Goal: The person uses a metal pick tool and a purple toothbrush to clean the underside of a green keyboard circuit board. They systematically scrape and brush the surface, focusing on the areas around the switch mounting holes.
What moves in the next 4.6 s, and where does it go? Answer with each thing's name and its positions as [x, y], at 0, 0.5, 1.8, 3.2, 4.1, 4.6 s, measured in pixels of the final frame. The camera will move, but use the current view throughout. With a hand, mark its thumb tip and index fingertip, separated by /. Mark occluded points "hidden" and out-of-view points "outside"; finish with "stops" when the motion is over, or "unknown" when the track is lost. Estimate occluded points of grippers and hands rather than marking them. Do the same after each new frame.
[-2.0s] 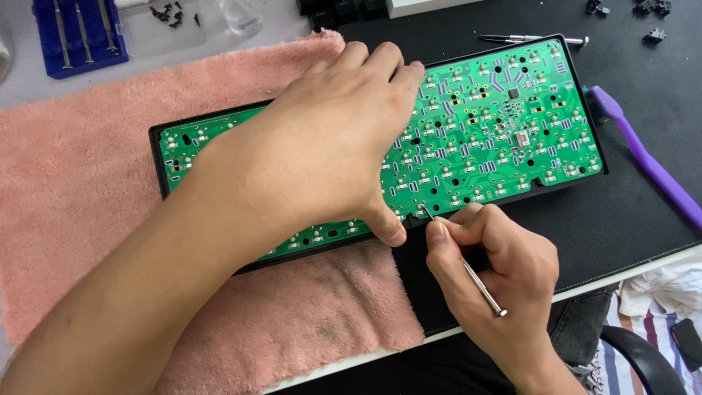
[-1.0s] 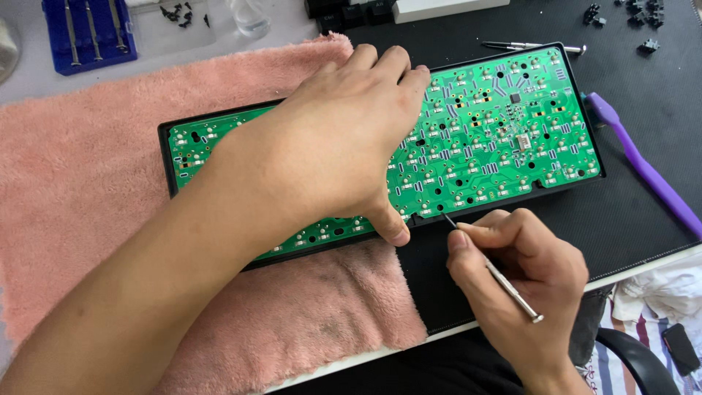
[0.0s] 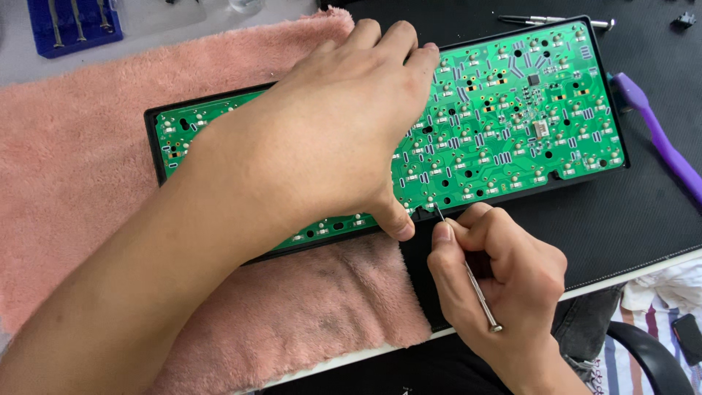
thin silver precision screwdriver: [469, 272] [487, 272] [472, 267] [581, 274] [461, 272] [456, 273]
left hand: [397, 248]/[417, 75] [394, 248]/[420, 72] [398, 248]/[421, 63] [490, 177]/[493, 184] [376, 247]/[409, 69] [374, 253]/[407, 76]
right hand: [441, 227]/[471, 268] [455, 226]/[469, 255] [442, 224]/[466, 263] [542, 231]/[549, 267] [431, 226]/[456, 268] [426, 225]/[460, 276]

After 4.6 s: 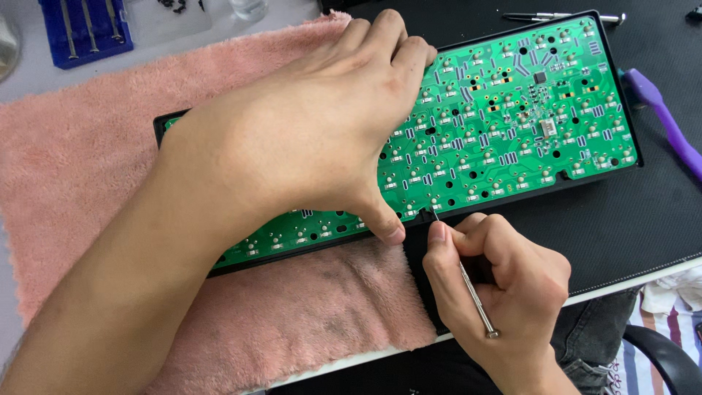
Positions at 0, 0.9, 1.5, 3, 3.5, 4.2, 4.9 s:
thin silver precision screwdriver: [465, 275] [469, 271] [470, 267] [556, 193] hidden hidden hidden
left hand: [383, 254]/[413, 76] [386, 250]/[423, 63] [387, 244]/[414, 73] [538, 236]/[498, 131] [547, 208]/[491, 77] [553, 217]/[546, 56] [610, 200]/outside
right hand: [434, 227]/[468, 278] [440, 225]/[464, 270] [440, 224]/[464, 266] [499, 183]/[485, 218] [477, 184]/[479, 215] [485, 178]/[471, 207] [533, 173]/[519, 195]

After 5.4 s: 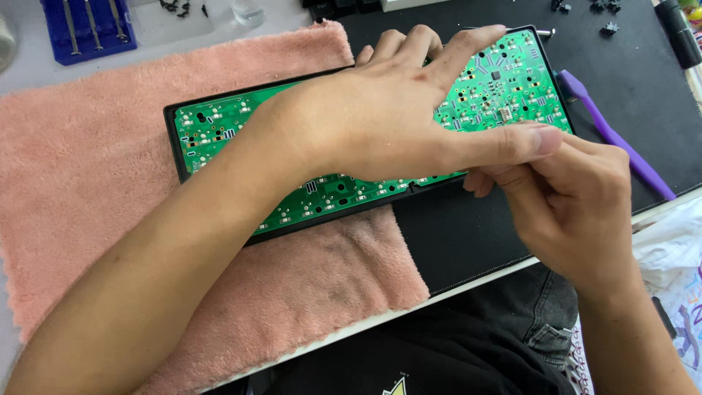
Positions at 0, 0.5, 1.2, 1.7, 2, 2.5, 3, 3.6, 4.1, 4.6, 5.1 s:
thin silver precision screwdriver: hidden hidden hidden hidden hidden hidden [596, 131] [497, 225] [468, 220] [459, 223] [448, 233]
left hand: [542, 142]/[499, 25] [552, 127]/[528, 17] [554, 139]/[496, 2] [548, 139]/[488, 12] [549, 139]/[482, 17] [552, 132]/[489, 15] [582, 113]/outside [397, 127]/[394, 113] [382, 205]/[366, 106] [385, 208]/[359, 109] [385, 212]/[359, 110]
right hand: [489, 150]/[483, 174] [499, 141]/[489, 173] [521, 133]/[503, 166] [519, 136]/[504, 168] [518, 136]/[503, 168] [515, 131]/[502, 170] [566, 124]/[533, 163] [449, 218]/[492, 222] [436, 212]/[454, 212] [431, 205]/[451, 222] [416, 217]/[442, 234]

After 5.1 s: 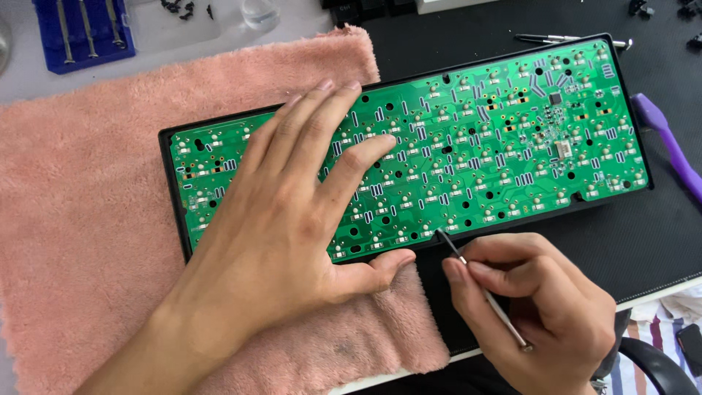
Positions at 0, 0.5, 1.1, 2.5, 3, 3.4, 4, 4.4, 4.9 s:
thin silver precision screwdriver: [485, 293] [481, 295] [487, 310] [408, 145] [409, 145] [450, 183] [495, 346] [511, 330] [513, 291]
purple toothbrush: [681, 165] [681, 165] [681, 165] [550, 285] [533, 280] [547, 253] [554, 242] stops
left hand: [411, 260]/[388, 142] [415, 255]/[391, 141] [440, 282]/[440, 211] [372, 172]/[361, 177] [370, 174]/[359, 179] [405, 191]/[386, 192] [448, 298]/[445, 299] [446, 281]/[432, 272] [431, 263]/[422, 198]
right hand: [446, 266]/[478, 293] [444, 270]/[482, 303] [435, 315]/[469, 302] [499, 279]/[499, 272] [482, 274]/[486, 268] [500, 274]/[530, 243] [451, 326]/[465, 309] [462, 300]/[480, 304] [470, 257]/[469, 251]

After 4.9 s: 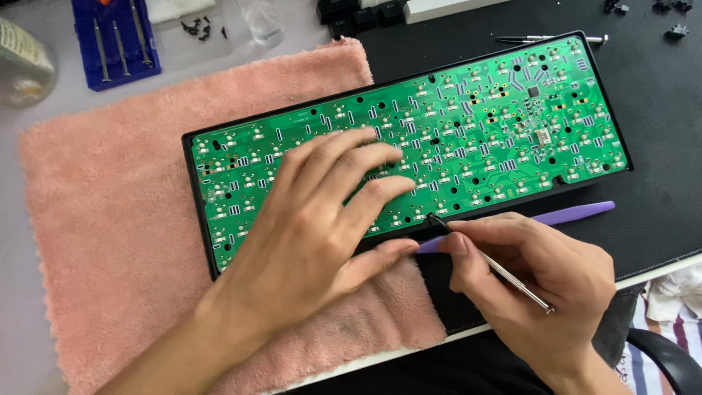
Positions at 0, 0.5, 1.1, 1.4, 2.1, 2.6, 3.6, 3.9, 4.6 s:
thin silver precision screwdriver: [494, 266] [486, 252] [488, 250] [481, 248] [481, 253] [478, 252] [473, 253] [473, 255] [504, 272]
right hand: [455, 238]/[453, 232] [445, 227]/[448, 221] [439, 226]/[446, 228] [438, 228]/[443, 227] [439, 228]/[444, 223] [435, 226]/[441, 225] [432, 226]/[440, 226] [432, 223]/[439, 228] [465, 238]/[469, 235]

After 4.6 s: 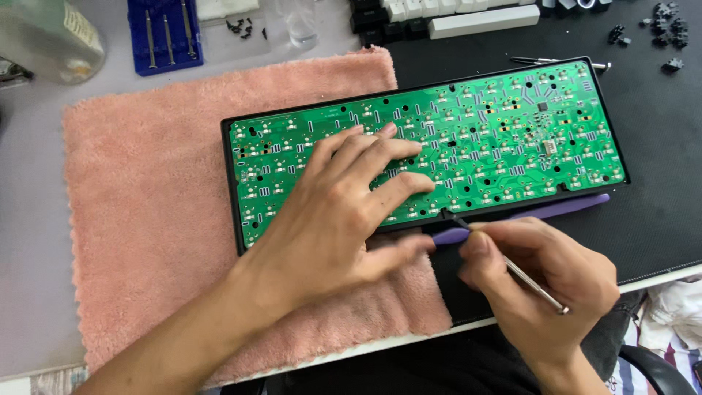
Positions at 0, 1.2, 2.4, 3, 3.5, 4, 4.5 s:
thin silver precision screwdriver: [510, 266] [494, 247] [543, 209] [511, 192] [503, 197] [511, 194] [571, 211]
left hand: [431, 244]/[428, 185] [436, 234]/[428, 176] [429, 216]/[419, 205] [427, 230]/[426, 193] [428, 229]/[428, 194] [428, 229]/[427, 192] [430, 226]/[432, 200]
right hand: [476, 233]/[480, 230] [466, 211]/[462, 237] [503, 200]/[486, 202] [478, 183]/[487, 204] [470, 184]/[466, 195] [478, 180]/[480, 198] [536, 201]/[543, 199]

